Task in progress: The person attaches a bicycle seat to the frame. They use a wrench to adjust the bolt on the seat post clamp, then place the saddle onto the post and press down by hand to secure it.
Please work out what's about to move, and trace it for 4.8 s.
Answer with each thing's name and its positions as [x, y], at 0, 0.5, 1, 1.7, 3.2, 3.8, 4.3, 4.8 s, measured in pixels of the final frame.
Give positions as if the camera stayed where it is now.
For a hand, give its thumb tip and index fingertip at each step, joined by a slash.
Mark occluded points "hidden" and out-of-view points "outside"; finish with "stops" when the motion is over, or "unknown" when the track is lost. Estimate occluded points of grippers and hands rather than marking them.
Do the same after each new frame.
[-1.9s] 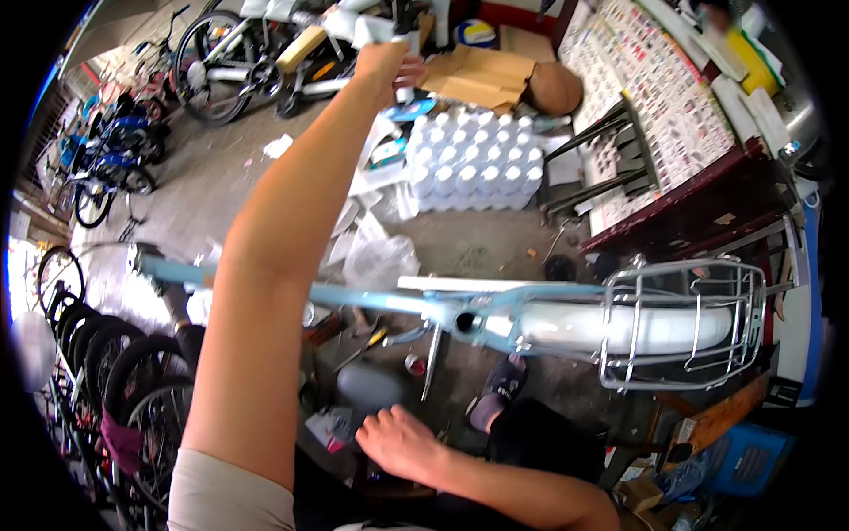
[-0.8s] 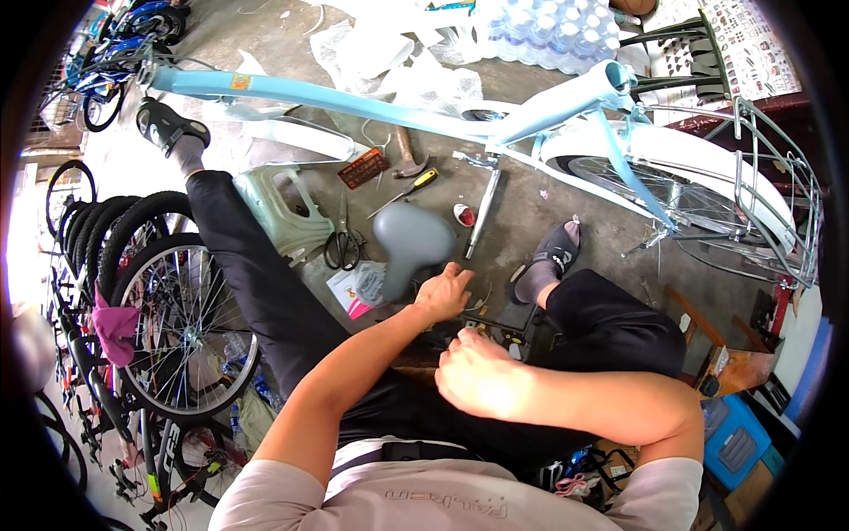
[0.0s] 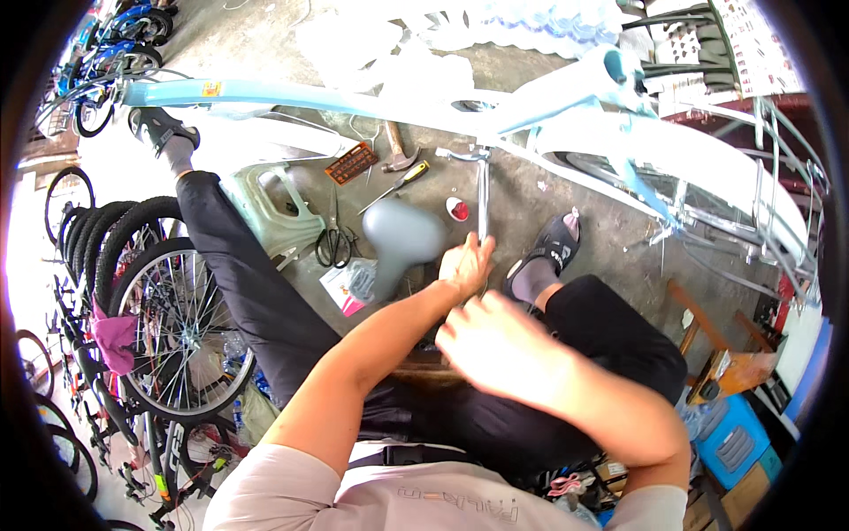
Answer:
chrome seat post: [483, 202] [456, 253] hidden outside outside outside outside outside
left hand: [486, 264]/[487, 249] [427, 298]/[416, 227] [425, 318]/[422, 301] [417, 288]/[409, 263] [565, 62]/[552, 38] outside outside outside
right hand: [463, 350]/[468, 338] [463, 293]/[473, 243] unknown

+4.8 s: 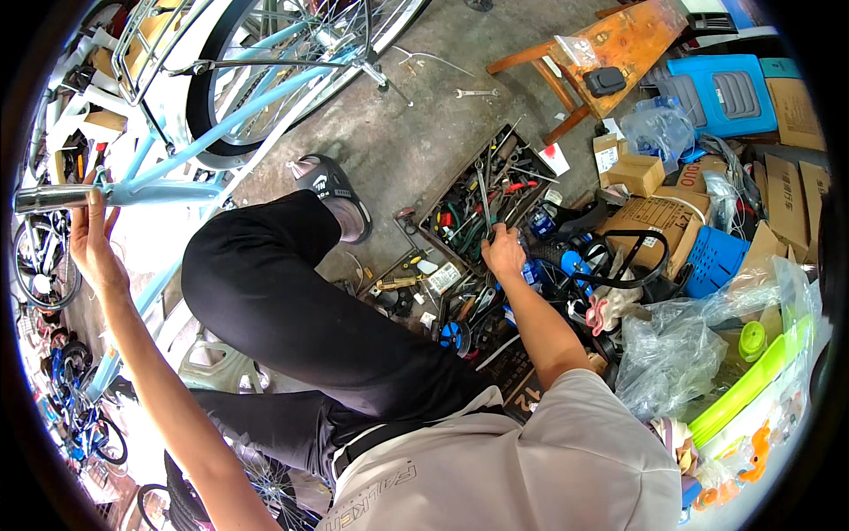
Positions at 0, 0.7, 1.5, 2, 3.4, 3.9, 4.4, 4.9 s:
chrome seat post: [58, 198] [54, 195] [64, 194] [62, 193] [67, 199] [57, 199] [98, 133] [118, 117]
dark open-end wrench: hidden hidden hidden hidden hidden [520, 196] [513, 135] [89, 220]
slim steel wrench: hidden hidden [516, 241] [442, 243] [391, 173] [391, 173] hidden hidden
left hand: [92, 194]/[91, 175] [89, 190]/[90, 172] [89, 190]/[89, 172] [90, 189]/[90, 171] [87, 194]/[90, 174] [90, 194]/[92, 177] [127, 160]/[127, 154] [134, 166]/[134, 153]
right hand: [486, 242]/[497, 231] [486, 239]/[504, 223] [520, 240]/[527, 225] [453, 262]/[462, 236] [507, 203]/[502, 206] [505, 205]/[512, 210] [524, 119]/[520, 112] [73, 208]/[84, 197]

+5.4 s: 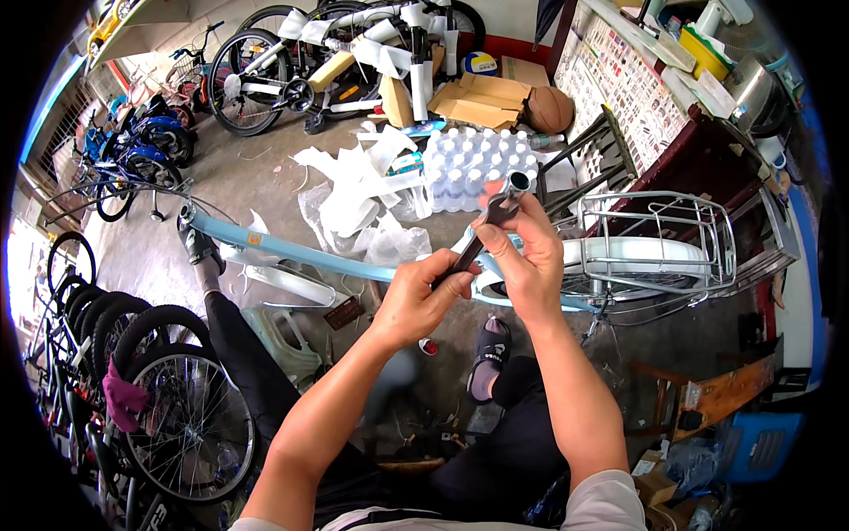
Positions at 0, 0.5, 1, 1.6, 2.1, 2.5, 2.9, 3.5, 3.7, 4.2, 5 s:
chrome seat post: [508, 196] [494, 203] stops
dark open-end wrench: [468, 252] [443, 183] [458, 198] [439, 203] [435, 207] [434, 207] [451, 238] [467, 227] [446, 178] [449, 223] [463, 231]
left hand: [460, 278]/[468, 268] [420, 198]/[435, 212] [425, 199]/[449, 223] [409, 204]/[435, 229] [404, 213]/[428, 232] [401, 208]/[431, 225] [426, 242]/[442, 250] [403, 241]/[447, 228] [399, 237]/[433, 253] [421, 261]/[450, 285] [430, 265]/[464, 274]
right hand: [479, 231]/[480, 226] [503, 229]/[496, 182] [515, 232]/[496, 181] [523, 233]/[497, 173] [521, 226]/[500, 168] stops

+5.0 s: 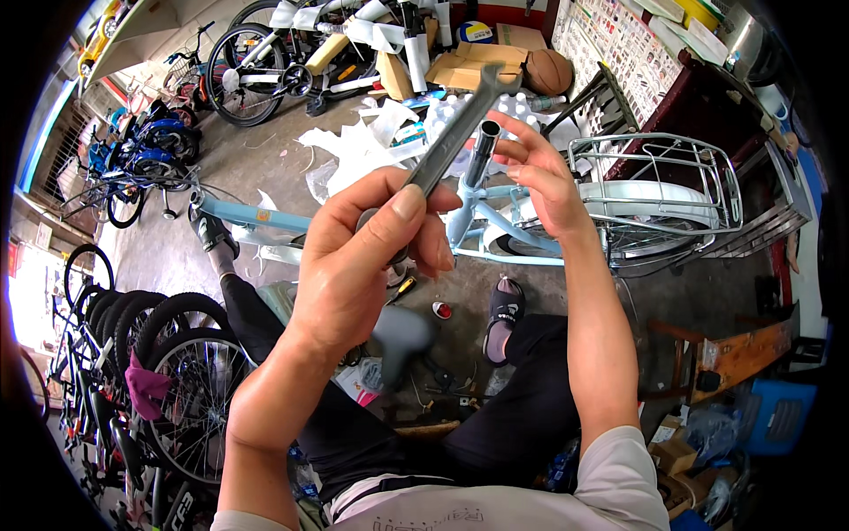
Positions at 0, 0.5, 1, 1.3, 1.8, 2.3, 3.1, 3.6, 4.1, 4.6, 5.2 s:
dark open-end wrench: [436, 162] [434, 133] [427, 152] [452, 184] [447, 176] [445, 159] [446, 184] [455, 195] [449, 192] [442, 149] [417, 136]
left hand: [405, 192]/[445, 205] [394, 175]/[442, 191] [394, 168]/[432, 199] [425, 196]/[445, 225] [415, 191]/[441, 220] [403, 182]/[438, 210] [411, 196]/[441, 221] [421, 209]/[447, 230] [418, 205]/[445, 227] [407, 187]/[437, 201] [394, 189]/[425, 195]

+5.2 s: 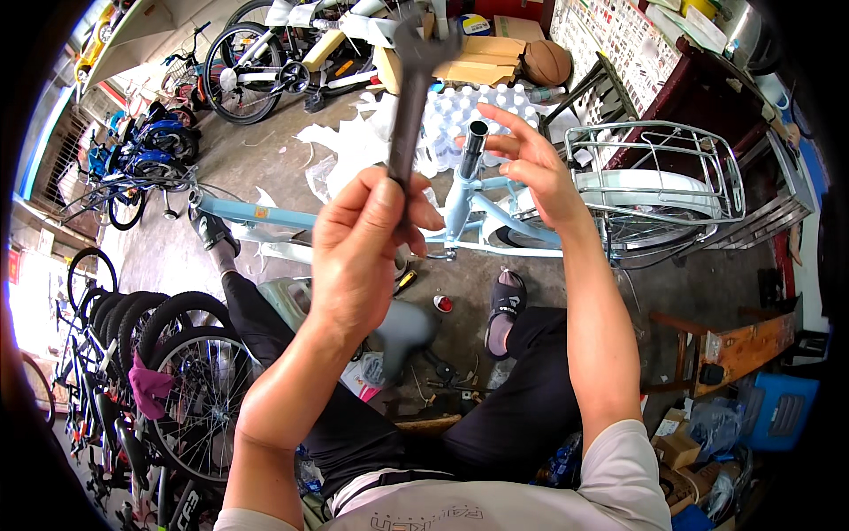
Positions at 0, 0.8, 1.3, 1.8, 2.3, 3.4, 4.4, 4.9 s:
dark open-end wrench: [407, 126] [453, 191] [404, 111] [413, 134] [447, 197] [448, 200] [423, 156] [435, 172]
left hand: [385, 180]/[418, 185] [436, 218]/[448, 251] [389, 173]/[424, 206] [388, 181]/[425, 212] [427, 217]/[448, 245] [430, 219]/[447, 246] [404, 199]/[432, 216] [403, 205]/[432, 228]

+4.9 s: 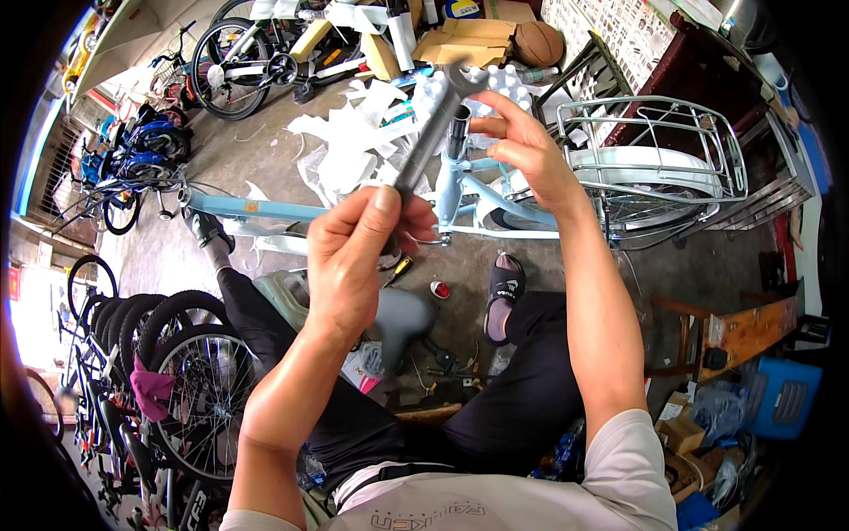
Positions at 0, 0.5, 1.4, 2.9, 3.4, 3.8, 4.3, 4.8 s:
dark open-end wrench: [421, 153] [420, 168] [427, 172] [431, 175] [420, 181] [384, 107] [404, 156] [431, 183]
left hand: [388, 189]/[420, 212] [391, 185]/[416, 209] [399, 194]/[422, 216] [404, 193]/[425, 222] [400, 196]/[419, 224] [362, 166]/[407, 191] [380, 181]/[408, 214] [411, 194]/[427, 226]

